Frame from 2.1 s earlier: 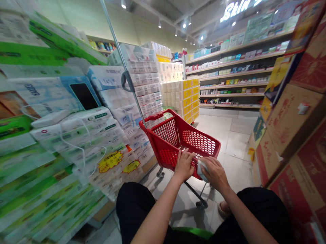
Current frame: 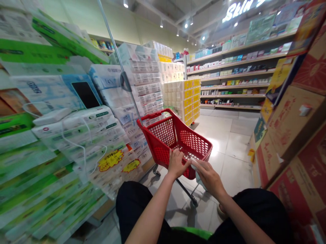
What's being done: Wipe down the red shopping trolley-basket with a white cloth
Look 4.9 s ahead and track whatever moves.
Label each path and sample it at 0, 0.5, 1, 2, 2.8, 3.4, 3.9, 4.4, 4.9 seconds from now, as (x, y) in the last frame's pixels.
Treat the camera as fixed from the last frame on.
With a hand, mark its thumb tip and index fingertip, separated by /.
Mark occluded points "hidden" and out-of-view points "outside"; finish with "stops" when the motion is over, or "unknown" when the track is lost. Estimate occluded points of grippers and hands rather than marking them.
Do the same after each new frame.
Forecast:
red shopping trolley: (175, 142) (175, 142) (175, 143) (174, 142) (174, 143) (176, 143) (181, 142) (184, 143) (185, 142)
white cloth: (198, 172) (203, 165) (214, 153) (202, 171) (199, 172) (205, 171) (206, 170) (222, 167) (199, 157)
left hand: (191, 160)/(185, 158) (190, 162)/(185, 159) (191, 161)/(186, 159) (190, 161)/(185, 160) (189, 161)/(184, 160) (190, 159)/(189, 159) (190, 160)/(194, 156) (190, 152)/(194, 150) (192, 152)/(194, 151)
right hand: (198, 171)/(191, 161) (205, 163)/(199, 156) (217, 151)/(211, 145) (202, 167)/(197, 160) (201, 168)/(195, 160) (204, 164)/(198, 160) (204, 167)/(201, 162) (221, 164)/(218, 158) (197, 153)/(196, 153)

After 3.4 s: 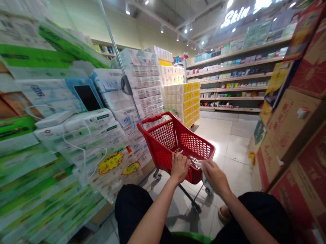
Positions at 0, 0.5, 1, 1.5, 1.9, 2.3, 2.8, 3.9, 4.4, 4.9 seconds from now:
red shopping trolley: (176, 146) (181, 145) (184, 146) (184, 145) (186, 146) (184, 146) (184, 147) (183, 146) (181, 147) (180, 149)
white cloth: (205, 174) (205, 173) (222, 170) (199, 160) (219, 170) (198, 161) (213, 173) (198, 176) (213, 164) (201, 175)
left hand: (190, 162)/(189, 162) (190, 163)/(194, 159) (190, 155)/(194, 153) (192, 154)/(194, 154) (193, 155)/(196, 154) (191, 156)/(194, 154) (191, 157)/(190, 156) (194, 161)/(191, 162) (202, 176)/(194, 174) (188, 167)/(184, 172)
right hand: (203, 167)/(198, 163) (204, 170)/(201, 165) (220, 166)/(218, 161) (197, 156)/(195, 156) (217, 168)/(217, 162) (196, 157)/(197, 156) (214, 171)/(211, 165) (198, 174)/(196, 170) (214, 161)/(213, 160) (201, 170)/(202, 170)

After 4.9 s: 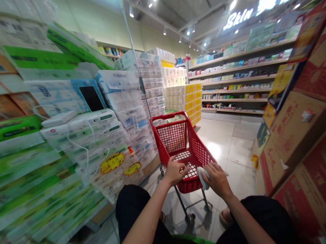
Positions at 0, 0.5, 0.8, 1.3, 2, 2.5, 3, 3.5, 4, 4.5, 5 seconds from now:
red shopping trolley: (182, 150) (182, 149) (181, 150) (183, 149) (187, 147) (191, 145) stops
white cloth: (203, 177) (206, 170) (201, 177) (200, 170) (191, 174) (197, 160) (190, 161) (191, 163) (202, 147) (190, 160) (200, 151)
left hand: (190, 168)/(186, 173) (196, 169)/(191, 171) (193, 179)/(187, 180) (185, 175)/(179, 177) (176, 161)/(176, 165) (195, 174)/(186, 167) (184, 172)/(177, 169) (189, 169)/(184, 166) (184, 169)/(179, 168) stops
right hand: (203, 172)/(204, 171) (206, 168)/(205, 166) (201, 175)/(201, 172) (199, 165)/(197, 162) (189, 171)/(187, 168) (196, 156)/(195, 155) (190, 159)/(190, 156) (189, 163)/(186, 158) (203, 149)/(199, 145) (190, 160)/(187, 156) (202, 152)/(197, 147)

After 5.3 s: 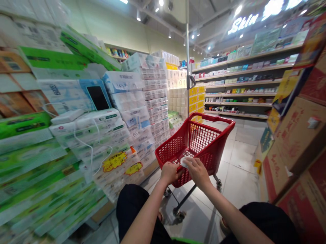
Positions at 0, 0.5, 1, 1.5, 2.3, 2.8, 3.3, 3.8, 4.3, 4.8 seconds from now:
white cloth: (185, 162) (201, 154) (189, 169) (191, 165) (199, 158) (215, 148) (216, 146) (187, 163) (215, 147) (194, 160)
left hand: (184, 171)/(180, 169) (191, 171)/(188, 168) (190, 173)/(188, 159) (190, 173)/(188, 157) (188, 175)/(187, 162) (185, 167)/(187, 161) (183, 167)/(185, 161) (180, 167)/(183, 162) (181, 166)/(183, 161) (183, 167)/(185, 161)
right hand: (189, 167)/(183, 162) (206, 157)/(200, 151) (193, 173)/(186, 166) (197, 172)/(190, 163) (204, 164)/(197, 154) (220, 154)/(213, 143) (221, 152)/(213, 141) (193, 171)/(185, 158) (220, 152)/(215, 141) (200, 165)/(192, 154)

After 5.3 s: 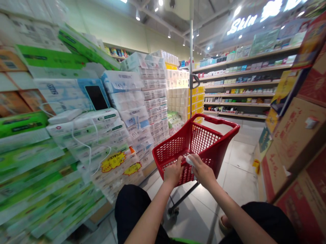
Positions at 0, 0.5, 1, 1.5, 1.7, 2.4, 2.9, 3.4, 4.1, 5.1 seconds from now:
white cloth: (190, 161) (206, 155) (187, 166) (184, 168) (187, 167) (187, 168) (204, 158) (199, 173) (209, 168) (196, 168)
left hand: (182, 168)/(181, 158) (178, 174)/(176, 161) (181, 171)/(178, 160) (182, 172)/(180, 160) (182, 172)/(180, 160) (183, 174)/(182, 161) (183, 174)/(180, 168) (188, 177)/(188, 169) (193, 174)/(190, 169) (191, 171)/(191, 170)
right hand: (195, 167)/(189, 157) (211, 158)/(204, 147) (193, 171)/(184, 160) (191, 176)/(182, 164) (195, 173)/(185, 162) (197, 174)/(187, 163) (208, 163)/(201, 151) (208, 179)/(197, 168) (212, 176)/(208, 161) (202, 176)/(196, 162)

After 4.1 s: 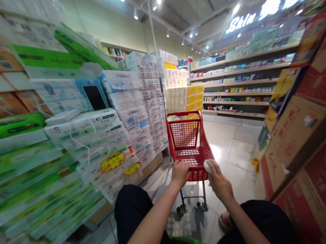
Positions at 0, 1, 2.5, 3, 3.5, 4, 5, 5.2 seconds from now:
red shopping trolley: (188, 147) (187, 147) (186, 146) (180, 147) stops
white cloth: (208, 167) (195, 168) (209, 170) (204, 173) (215, 157) (199, 175) (213, 177) (215, 178)
left hand: (192, 173)/(189, 169) (190, 171)/(191, 169) (204, 175)/(200, 163) (202, 176)/(198, 167) (204, 178)/(198, 172) (197, 174)/(198, 168) (197, 162)/(192, 160) (201, 162)/(194, 161)
right hand: (212, 175)/(207, 160) (201, 176)/(195, 161) (215, 174)/(208, 161) (208, 176)/(202, 164) (221, 162)/(211, 152) (202, 179)/(197, 164) (216, 173)/(212, 165) (216, 169)/(212, 165)

